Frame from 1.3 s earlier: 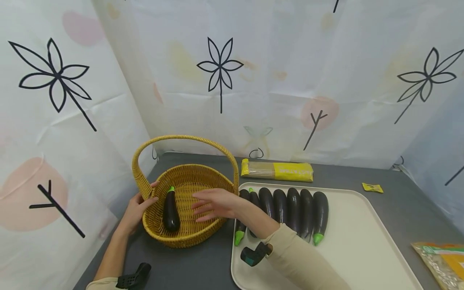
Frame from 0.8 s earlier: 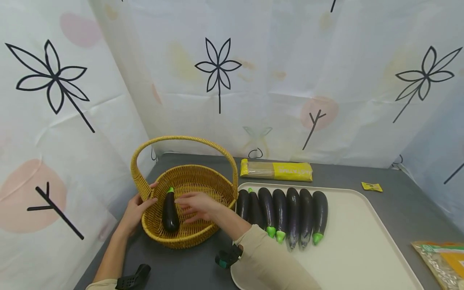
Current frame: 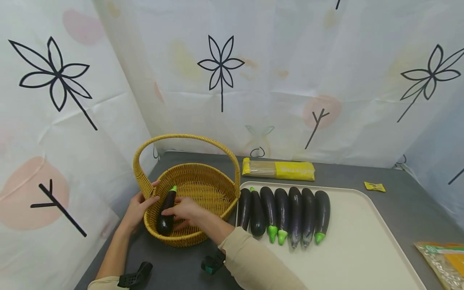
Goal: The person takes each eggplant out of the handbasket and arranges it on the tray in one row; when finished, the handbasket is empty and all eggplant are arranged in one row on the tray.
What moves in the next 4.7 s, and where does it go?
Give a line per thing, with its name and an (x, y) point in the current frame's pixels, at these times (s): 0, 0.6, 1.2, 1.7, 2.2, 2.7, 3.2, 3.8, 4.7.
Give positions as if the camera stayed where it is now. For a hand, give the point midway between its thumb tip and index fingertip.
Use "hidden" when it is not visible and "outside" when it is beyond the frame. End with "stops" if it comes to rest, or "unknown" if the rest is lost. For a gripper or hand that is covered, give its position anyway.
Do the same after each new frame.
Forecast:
dark purple eggplant with green stem: (167, 211) (166, 211) (181, 203) (197, 201) (234, 214) (279, 218) (329, 210) (346, 210) (339, 216)
right hand: (164, 208) (158, 212) (178, 199) (198, 198) (237, 210) (283, 214) (336, 209) (352, 209) (342, 215)

